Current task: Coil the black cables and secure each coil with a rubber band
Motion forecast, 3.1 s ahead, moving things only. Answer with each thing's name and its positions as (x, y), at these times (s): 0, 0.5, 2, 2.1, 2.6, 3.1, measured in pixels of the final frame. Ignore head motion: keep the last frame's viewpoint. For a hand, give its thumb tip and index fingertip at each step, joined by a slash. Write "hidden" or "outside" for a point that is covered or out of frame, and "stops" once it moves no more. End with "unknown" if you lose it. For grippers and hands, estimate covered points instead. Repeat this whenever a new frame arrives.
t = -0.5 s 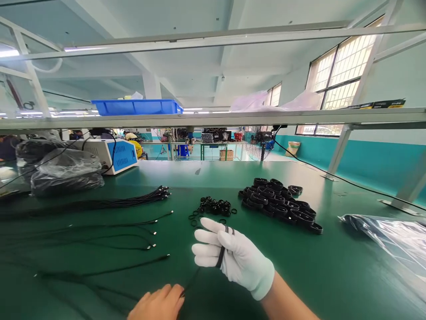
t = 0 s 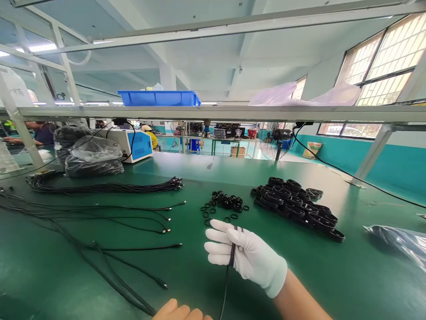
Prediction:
black cable: (232, 256) (220, 276) (212, 278) (218, 261) (211, 286) (213, 294)
right hand: (227, 232)/(225, 235) (214, 260)/(200, 254) (212, 263)/(197, 258) (222, 239)/(211, 236) (201, 277)/(196, 281) (201, 284)/(188, 301)

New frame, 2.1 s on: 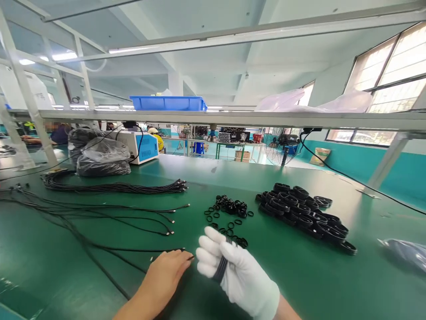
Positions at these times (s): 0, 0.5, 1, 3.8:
black cable: (222, 267) (214, 292) (217, 300) (209, 280)
left hand: (187, 262)/(195, 267) (209, 293)/(198, 282) (206, 273)/(204, 279) (198, 278)/(212, 276)
right hand: (227, 244)/(216, 240) (205, 281)/(200, 286) (205, 289)/(191, 306) outside/(190, 285)

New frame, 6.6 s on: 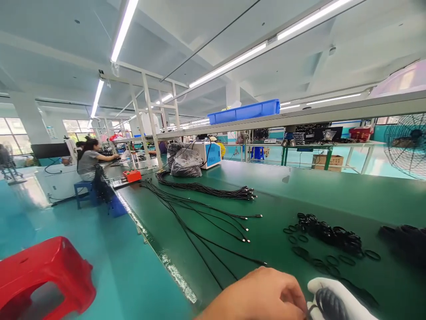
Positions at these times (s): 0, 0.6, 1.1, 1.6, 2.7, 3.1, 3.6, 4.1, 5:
black cable: (330, 304) (317, 312) (318, 318) (317, 286) (336, 310) (307, 295) (309, 296) (309, 292) (317, 295)
left hand: (299, 318)/(303, 315) outside/(316, 293) outside (302, 304)/outside (310, 279)/(325, 266) (313, 277)/(306, 270) (312, 270)/(302, 271) (313, 300)/(303, 299) (298, 271)/(306, 260)

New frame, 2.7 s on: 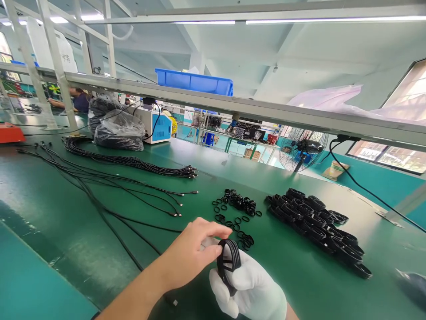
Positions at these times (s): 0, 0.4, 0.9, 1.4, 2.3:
black cable: (228, 264) (213, 257) (214, 257) (215, 254) (219, 255)
left hand: (217, 245)/(230, 231) (220, 242)/(217, 236) (221, 236)/(215, 238) (216, 259)/(210, 261) (210, 240)/(219, 229)
right hand: (236, 280)/(205, 252) (201, 280)/(202, 244) (204, 270)/(204, 249) (206, 276)/(208, 257) (228, 242)/(208, 250)

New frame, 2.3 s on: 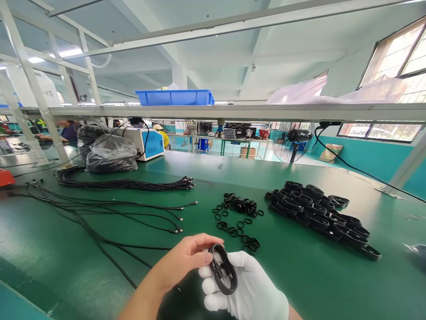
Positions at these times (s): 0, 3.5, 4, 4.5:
black cable: hidden hidden (133, 236) (201, 290)
left hand: (212, 254)/(220, 240) (136, 209)/(135, 203) (121, 238)/(135, 231) (188, 304)/(202, 279)

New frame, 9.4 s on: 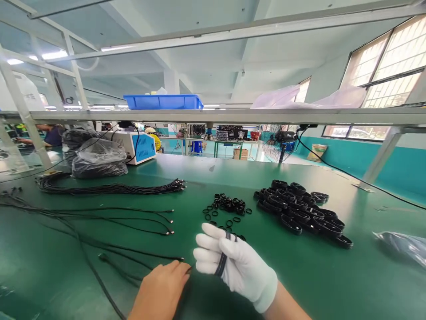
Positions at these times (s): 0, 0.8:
black cable: (222, 261) (212, 281)
right hand: (228, 245)/(217, 240) (215, 261)/(203, 254)

